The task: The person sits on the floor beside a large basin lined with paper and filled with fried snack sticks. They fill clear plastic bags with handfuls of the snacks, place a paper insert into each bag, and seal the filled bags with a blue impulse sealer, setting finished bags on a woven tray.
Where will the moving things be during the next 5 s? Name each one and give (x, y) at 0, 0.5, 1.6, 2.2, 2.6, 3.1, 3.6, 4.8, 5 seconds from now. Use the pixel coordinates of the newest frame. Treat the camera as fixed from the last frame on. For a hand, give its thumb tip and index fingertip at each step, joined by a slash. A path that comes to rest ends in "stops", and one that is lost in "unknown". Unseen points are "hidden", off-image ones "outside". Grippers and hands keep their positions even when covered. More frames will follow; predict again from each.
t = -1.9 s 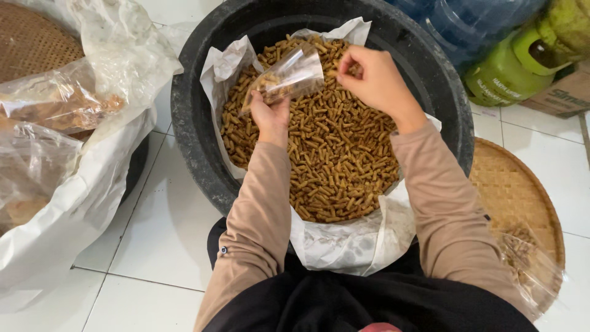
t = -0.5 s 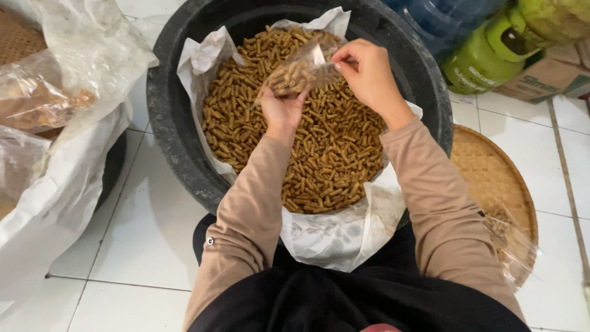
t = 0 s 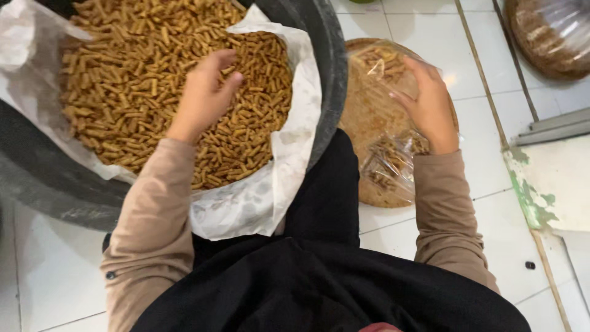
clear plastic snack bag: (389, 70) (432, 143) hidden hidden hidden hidden hidden hidden hidden
left hand: (239, 76)/(231, 53) (78, 266)/(40, 262) outside outside outside (225, 326)/(232, 325) (209, 294)/(203, 294) outside (106, 306)/(84, 286)
right hand: (389, 95)/(404, 56) (384, 161)/(388, 149) (208, 133)/(202, 114) (170, 182)/(162, 157) (168, 198)/(161, 175) (165, 209)/(164, 187) (169, 214)/(165, 191) (194, 201)/(184, 179) (195, 202)/(184, 179)

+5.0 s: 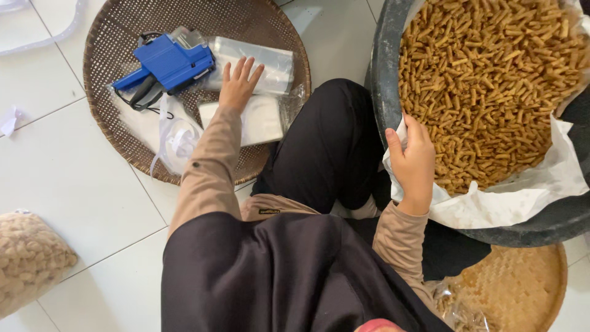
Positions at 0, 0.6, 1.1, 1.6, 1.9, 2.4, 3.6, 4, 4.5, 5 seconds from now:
large pack of clear plastic bags: (251, 66) (250, 31) (248, 51) (231, 66) stops
stack of small clear plastic bags: (147, 124) (147, 124) (147, 124) (147, 124) (147, 124) (143, 121) (247, 113) (238, 121) (240, 124) (257, 120)
curled white label strip: (177, 140) (177, 140) (177, 140) (177, 140) (178, 140) (170, 124) (161, 130) stops
left hand: (246, 81)/(262, 60) (224, 18)/(222, 7) (235, 38)/(238, 26) (253, 140)/(231, 122) (210, 159)/(194, 136) (171, 130)/(174, 124) (237, 130)/(208, 85) (243, 136)/(218, 101) (246, 136)/(227, 112) (236, 117)/(229, 99)
right hand: (389, 130)/(404, 115) (386, 131)/(398, 116) (388, 130)/(403, 112) (394, 128)/(407, 112) (396, 125)/(408, 110) (395, 124)/(406, 110) (386, 128)/(402, 111) (385, 129)/(403, 112) (385, 129)/(402, 111) (403, 155)/(417, 136)

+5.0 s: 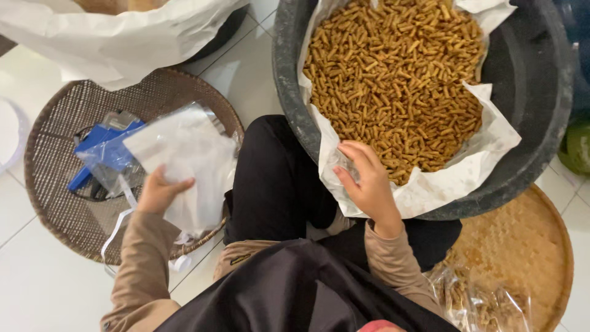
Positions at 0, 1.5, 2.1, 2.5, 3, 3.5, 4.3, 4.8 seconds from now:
clear plastic snack bag: hidden hidden (360, 81) (376, 73) (406, 52) (413, 37) (427, 59) (390, 49)
stack of small clear plastic bags: (198, 180) (347, 47) (342, 52) stops
left hand: (192, 179)/(182, 164) (319, 85)/(346, 58) (351, 100)/(360, 76) (397, 44)/(399, 41) (398, 38)/(384, 43) (417, 67)/(419, 36) (445, 71)/(426, 57) (386, 15)/(360, 1)
right hand: (338, 166)/(343, 145) (397, 111)/(401, 102) (398, 110)/(402, 100) (401, 102)/(406, 91) (398, 93)/(404, 73) (429, 88)/(447, 62) (411, 93)/(426, 60) (394, 101)/(396, 87)

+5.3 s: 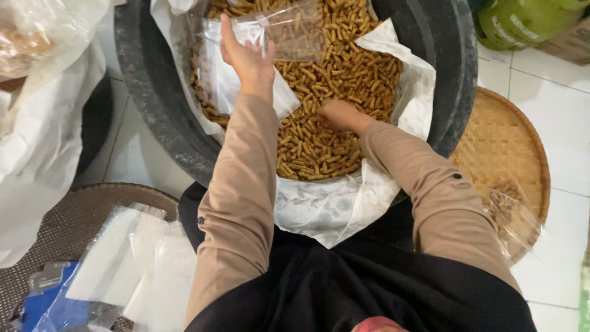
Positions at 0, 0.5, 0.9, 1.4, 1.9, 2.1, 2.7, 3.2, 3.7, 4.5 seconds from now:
clear plastic snack bag: (275, 35) (274, 24) (318, 35) (285, 34) (289, 47) (293, 49) (300, 54) (302, 55) (329, 92) (323, 83)
handful of fried snack sticks: hidden hidden hidden hidden hidden hidden hidden (334, 122) (383, 58) hidden
left hand: (227, 22)/(222, 34) (227, 29)/(232, 58) (251, 35)/(253, 61) (233, 34)/(230, 65) (235, 36)/(230, 59) (236, 34)/(234, 54) (242, 45)/(252, 48) (250, 57)/(272, 55) (281, 82)/(296, 86) (272, 81)/(295, 75)
right hand: (322, 124)/(320, 119) (351, 6)/(348, 1) outside outside (332, 145)/(347, 129) (332, 144)/(342, 143) (330, 185)/(317, 160) (338, 138)/(332, 126) (375, 60)/(384, 50) (393, 57)/(349, 68)

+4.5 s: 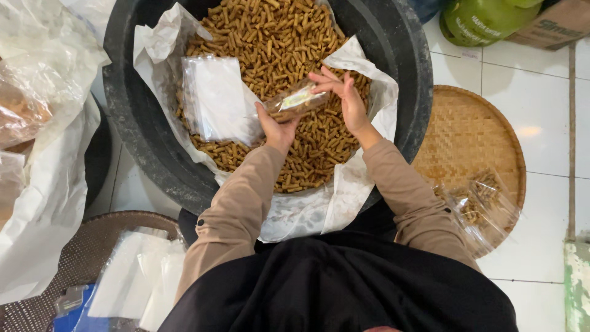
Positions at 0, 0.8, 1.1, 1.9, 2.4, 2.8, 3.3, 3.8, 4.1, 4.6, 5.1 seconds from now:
clear plastic snack bag: (298, 101) (267, 77) (274, 77) (280, 83) (277, 86) (275, 83) (275, 88) (290, 92) (318, 86) (473, 208) (462, 213)
handful of fried snack sticks: hidden hidden (285, 173) (310, 68) hidden hidden hidden hidden hidden hidden hidden
left hand: (253, 102)/(276, 92) (225, 91)/(251, 74) (229, 89)/(254, 77) (233, 90)/(260, 74) (234, 78)/(252, 71) (236, 70)/(250, 59) (238, 79)/(246, 71) (260, 86)/(273, 76) (289, 87)/(310, 90) (245, 129)/(230, 107) (253, 132)/(231, 102)
right hand: (352, 79)/(317, 90) (291, 185)/(282, 186) (289, 184)/(283, 184) (305, 65)/(302, 57) (324, 101)/(323, 96) (316, 194)/(315, 185) (310, 123)/(309, 118) (316, 94)/(310, 78) (331, 119)/(342, 82) (444, 230)/(475, 222) (460, 204)/(476, 202)

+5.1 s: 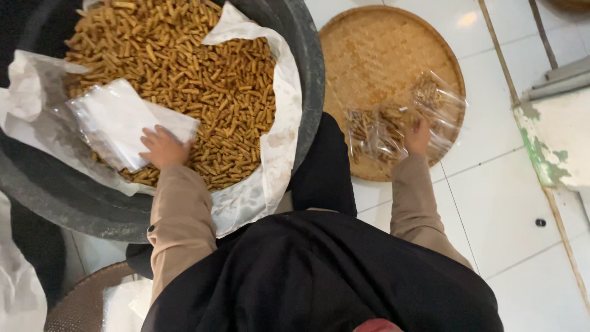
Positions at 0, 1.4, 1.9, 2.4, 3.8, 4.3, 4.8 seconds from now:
clear plastic snack bag: (401, 127) (412, 118) stops
clear plastic snack bag: hidden hidden (169, 122) (139, 98) (165, 77) (117, 110) (154, 93)
left hand: (190, 141)/(153, 122) (176, 142)/(155, 120) (160, 101)/(155, 94) (134, 84)/(133, 90) (190, 79)/(174, 73) (77, 123)/(70, 134) (114, 122)/(139, 131)
right hand: (405, 119)/(417, 111) (454, 90)/(460, 92) (391, 36)/(406, 17) (179, 120)/(152, 114) (181, 102)/(159, 76) (216, 124)/(209, 127) (214, 101)/(209, 100)

